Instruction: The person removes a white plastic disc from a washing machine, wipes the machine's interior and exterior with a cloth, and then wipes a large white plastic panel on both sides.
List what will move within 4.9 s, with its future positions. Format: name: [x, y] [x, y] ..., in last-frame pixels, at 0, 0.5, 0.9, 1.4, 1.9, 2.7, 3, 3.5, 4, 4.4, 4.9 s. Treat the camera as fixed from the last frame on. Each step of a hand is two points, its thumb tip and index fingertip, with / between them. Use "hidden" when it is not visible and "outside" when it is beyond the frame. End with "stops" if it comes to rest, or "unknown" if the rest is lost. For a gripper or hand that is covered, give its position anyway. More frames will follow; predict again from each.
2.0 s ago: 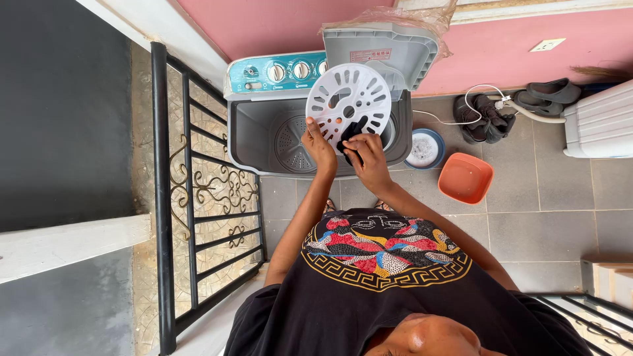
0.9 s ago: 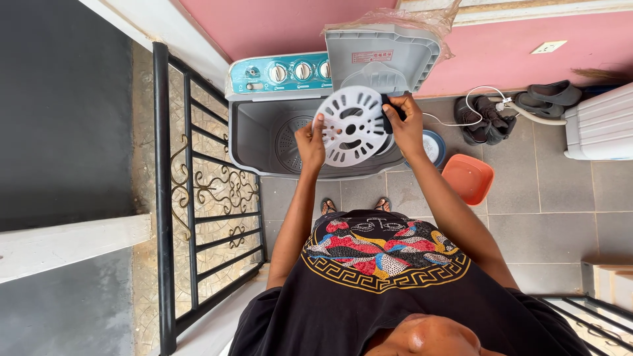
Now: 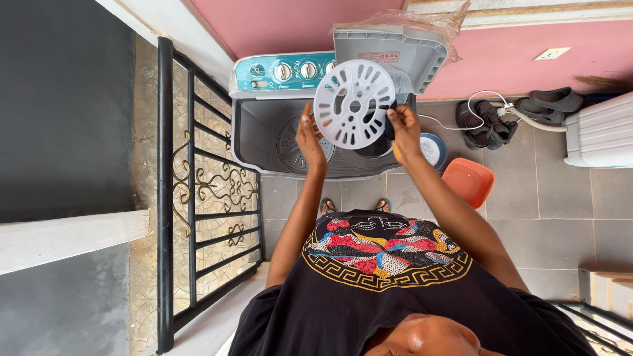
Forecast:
white perforated plastic disc: [354, 105] [367, 136] [362, 120] [354, 100] [346, 85] [365, 120] [366, 105] [361, 81] [371, 98] [366, 108] [387, 117]
black cloth: [391, 124] [383, 104] [402, 97] [391, 114] [377, 124] [407, 93] [413, 106] [381, 131] [419, 98] [412, 105] [361, 116]
left hand: [304, 117]/[310, 105] [366, 118]/[357, 117] [347, 98]/[343, 108] [316, 91]/[327, 105] [306, 101]/[318, 99] [357, 94]/[356, 102] [336, 81]/[344, 92] [315, 87]/[329, 85] [299, 98]/[341, 96] [319, 106]/[333, 105] [352, 121]/[362, 116]
right hand: [389, 111]/[389, 112] [378, 113]/[375, 100] [389, 101]/[395, 92] [393, 103]/[393, 105] [378, 111]/[381, 114] [394, 100]/[397, 87] [404, 98]/[408, 96] [384, 114]/[382, 117] [415, 107]/[422, 101] [417, 120]/[408, 115] [374, 131]/[368, 121]

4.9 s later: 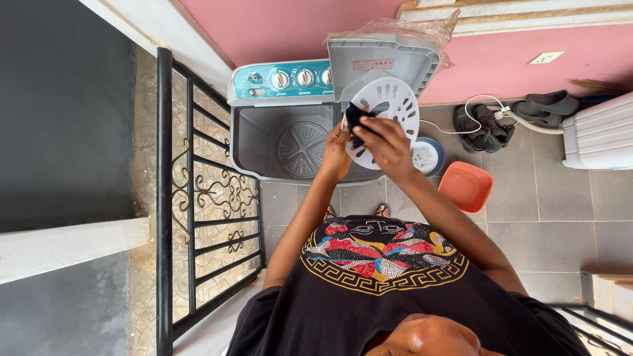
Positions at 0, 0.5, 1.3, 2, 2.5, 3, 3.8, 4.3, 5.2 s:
white perforated plastic disc: [383, 121] [376, 126] [360, 105] [340, 130] [289, 157] [292, 156] [312, 148] [326, 148] [328, 149]
black cloth: [356, 121] [361, 104] [363, 112] [362, 139] [390, 153] [346, 164] [350, 153] [353, 147] [357, 137]
left hand: [348, 126]/[358, 121] [343, 124]/[356, 125] [327, 118]/[341, 113] [308, 139]/[320, 137] [260, 167]/[269, 163] [265, 162]/[272, 161] [286, 150]/[295, 152] [298, 151]/[307, 153] [302, 152]/[311, 153]
right hand: [370, 135]/[363, 125] [368, 114]/[354, 101] [366, 133]/[360, 114] [376, 149]/[363, 137] [394, 154]/[392, 144] [356, 173]/[346, 155] [349, 158]/[351, 145] [353, 167]/[362, 169] [350, 148]/[348, 145]

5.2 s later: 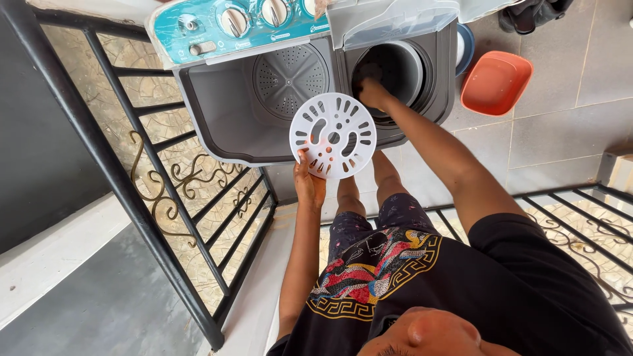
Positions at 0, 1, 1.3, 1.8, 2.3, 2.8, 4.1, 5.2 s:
white perforated plastic disc: [332, 136] [330, 135] [329, 122] [320, 107] [326, 119] [327, 123] [332, 122] [328, 137]
black cloth: [366, 77] [368, 68] [373, 61] hidden hidden hidden hidden [387, 49]
left hand: [298, 152]/[310, 144] [297, 151]/[309, 141] [297, 139]/[307, 131] [290, 127]/[298, 117] [294, 139]/[302, 130] [295, 142]/[304, 132] [300, 141]/[309, 131] [290, 156]/[302, 147]
right hand: [357, 95]/[354, 89] [361, 70]/[355, 63] [374, 36]/[369, 32] [366, 39]/[362, 35] [395, 69]/[391, 65] [402, 78]/[398, 73] [363, 55]/[360, 50] [388, 44]/[394, 36]

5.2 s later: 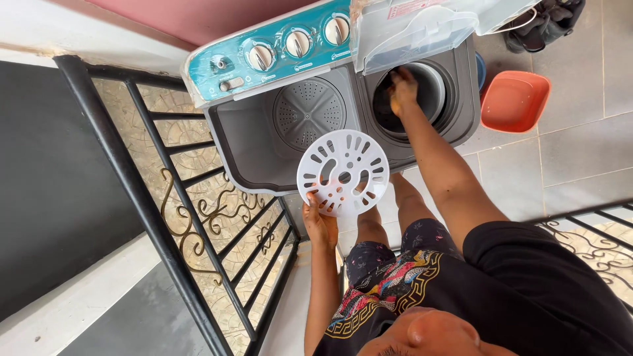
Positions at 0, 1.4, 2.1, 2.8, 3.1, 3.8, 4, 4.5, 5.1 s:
white perforated plastic disc: [343, 173] [389, 156] [425, 126] [403, 130] [396, 128] [395, 120] [395, 109] [392, 98] [391, 115]
black cloth: [392, 79] [447, 177] [456, 146] hidden hidden hidden hidden hidden [432, 124]
left hand: [308, 195]/[318, 184] [353, 168]/[360, 163] [387, 144]/[383, 135] [358, 181]/[365, 174] [359, 183]/[366, 176] [358, 183]/[365, 176] [353, 187]/[361, 179] [344, 187]/[351, 179] [354, 173]/[362, 165]
right hand: [392, 74]/[397, 66] [438, 153]/[431, 146] [449, 133]/[455, 130] [422, 142]/[426, 140] [420, 139]/[414, 133] [396, 142]/[390, 133] [398, 125]/[388, 115] [395, 117]/[383, 113] [424, 105]/[416, 102]

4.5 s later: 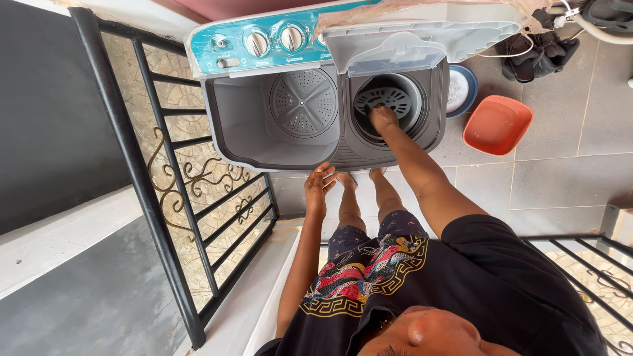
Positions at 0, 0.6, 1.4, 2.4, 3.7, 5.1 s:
white perforated plastic disc: [382, 102] [377, 117] stops
black cloth: hidden [405, 125] [413, 70] [414, 154] [407, 151] [393, 164]
clear plastic inner lid: [396, 54] [396, 54] [389, 73] [382, 126] stops
left hand: [319, 169]/[327, 164] [329, 155]/[338, 150] [351, 75]/[362, 67] [359, 137]/[358, 142] [360, 144]/[352, 149] [365, 151]/[357, 144]
right hand: [382, 120]/[372, 115] [401, 107]/[395, 104] [428, 48]/[421, 53] [407, 137]/[410, 140] [403, 138]/[411, 140] [385, 164]/[384, 156]

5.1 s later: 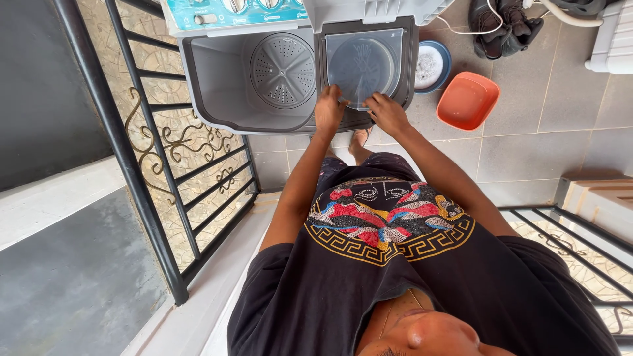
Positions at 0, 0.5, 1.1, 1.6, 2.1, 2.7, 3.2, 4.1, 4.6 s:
black cloth: [376, 115] [366, 117] [365, 118] [425, 42] outside outside outside outside outside
left hand: [347, 102]/[339, 94] [356, 111]/[362, 96] [356, 109]/[362, 99] [304, 22]/[292, 1] outside outside outside outside outside
right hand: [368, 116]/[367, 106] [372, 111]/[368, 102] [376, 110]/[369, 102] [446, 34]/[436, 25] outside [355, 18]/[351, 10] outside outside outside

